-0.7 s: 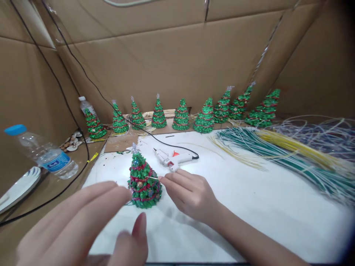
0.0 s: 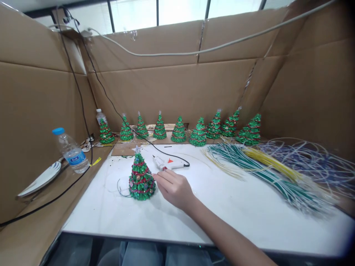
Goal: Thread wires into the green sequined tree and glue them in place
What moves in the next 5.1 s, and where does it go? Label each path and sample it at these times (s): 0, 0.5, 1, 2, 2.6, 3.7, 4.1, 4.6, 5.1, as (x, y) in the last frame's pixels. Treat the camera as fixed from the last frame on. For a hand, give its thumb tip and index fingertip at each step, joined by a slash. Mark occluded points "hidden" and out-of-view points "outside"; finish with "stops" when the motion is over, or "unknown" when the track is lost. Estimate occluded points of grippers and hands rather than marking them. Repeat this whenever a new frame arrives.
wooden-handled awl: (151, 175) (151, 177) (151, 176) (150, 175) (150, 179) (161, 174) (161, 168) (160, 153) (151, 165)
right hand: (158, 179)/(152, 177) (158, 179)/(152, 177) (156, 178)/(152, 178) (155, 177)/(152, 176) (156, 182)/(150, 179) (171, 177)/(165, 175) (170, 171)/(162, 170) (168, 154)/(161, 153) (160, 168)/(153, 165)

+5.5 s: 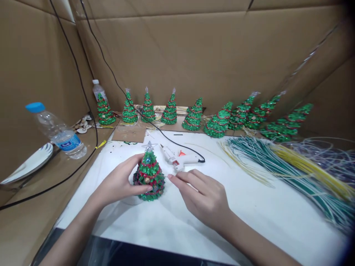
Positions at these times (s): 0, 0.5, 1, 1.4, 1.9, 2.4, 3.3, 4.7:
green sequined Christmas tree with star: (149, 176) (149, 173) (149, 177) (149, 177) (149, 177) (149, 177) (143, 174) (141, 174)
wooden-handled awl: (167, 177) (166, 175) (165, 178) (165, 178) (165, 179) (166, 177) (227, 153) (221, 158)
left hand: (151, 185)/(148, 156) (152, 184)/(149, 157) (152, 186)/(149, 156) (152, 185)/(149, 156) (153, 185)/(150, 157) (154, 185)/(150, 157) (145, 180)/(141, 150) (148, 186)/(139, 151)
right hand: (178, 180)/(171, 177) (176, 180)/(170, 177) (178, 182)/(169, 180) (178, 183)/(168, 180) (179, 183)/(168, 181) (179, 183)/(169, 181) (227, 154)/(218, 146) (226, 166)/(218, 157)

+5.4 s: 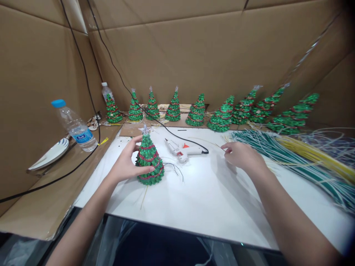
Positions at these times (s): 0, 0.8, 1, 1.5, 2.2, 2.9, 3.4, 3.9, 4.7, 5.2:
green sequined Christmas tree with star: (149, 160) (148, 158) (148, 157) (146, 158) (145, 155) (145, 154) (145, 152) (144, 151) (145, 155) (146, 154)
wooden-handled awl: (225, 149) (223, 149) (224, 148) (226, 147) (223, 151) (222, 144) (222, 147) (220, 144) (221, 148) (228, 158)
left hand: (154, 167)/(146, 138) (153, 165)/(145, 138) (153, 167)/(145, 137) (149, 164)/(142, 135) (145, 159)/(136, 132) (144, 158)/(137, 133) (143, 156)/(136, 131) (142, 153)/(135, 129) (143, 155)/(137, 134) (143, 156)/(137, 134)
right hand: (229, 157)/(222, 149) (228, 157)/(220, 150) (228, 156)/(221, 149) (230, 154)/(222, 147) (230, 157)/(222, 151) (229, 150)/(221, 143) (229, 153)/(221, 146) (225, 146)/(218, 144) (216, 152)/(220, 148) (284, 149)/(284, 145)

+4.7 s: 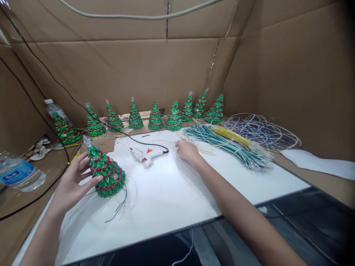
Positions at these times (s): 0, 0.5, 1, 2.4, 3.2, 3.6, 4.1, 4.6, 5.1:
wooden-handled awl: (176, 146) (182, 152) stops
yellow and white LED wire: hidden hidden hidden (128, 151) (118, 166) (135, 160) (133, 185) (139, 185) (129, 206)
right hand: (174, 149)/(176, 145) (212, 136)/(212, 133) (220, 137)/(223, 135) (143, 154)/(136, 148) (116, 162)/(113, 159) (120, 158)/(116, 156) (117, 172)/(100, 169) (111, 173)/(101, 167) (111, 182)/(97, 178)

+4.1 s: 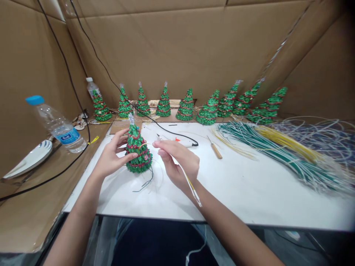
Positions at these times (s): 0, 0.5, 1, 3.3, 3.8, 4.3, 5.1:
green sequined Christmas tree with star: (137, 149) (137, 149) (135, 148) (127, 131) (123, 128) (122, 128) (120, 126)
yellow and white LED wire: (180, 167) (180, 169) (167, 186) (122, 98) (106, 105) (104, 106) (100, 109)
left hand: (138, 154)/(130, 130) (137, 155)/(131, 131) (137, 154)/(130, 130) (119, 113)/(129, 119) (115, 116)/(124, 122) unknown
right hand: (160, 151)/(150, 144) (152, 151)/(143, 144) (149, 160)/(137, 153) (114, 105)/(123, 111) (119, 96)/(126, 106) (123, 137)/(124, 146) (124, 137)/(122, 140)

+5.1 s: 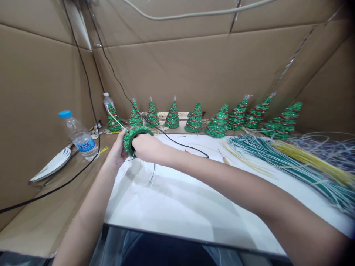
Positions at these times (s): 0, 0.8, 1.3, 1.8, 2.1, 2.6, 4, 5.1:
green sequined Christmas tree with star: (133, 137) (138, 140) (141, 142) (150, 152) (153, 155) (154, 160) stops
yellow and white LED wire: (118, 122) (118, 122) (130, 128) (145, 136) (153, 135) (154, 143) (152, 190) (147, 191)
right hand: (137, 149)/(134, 150) (141, 149)/(133, 152) (161, 166)/(154, 171) (170, 179)/(166, 185) (159, 142)/(152, 138) (155, 139)/(155, 145) (159, 146)/(159, 150) (160, 148)/(160, 154)

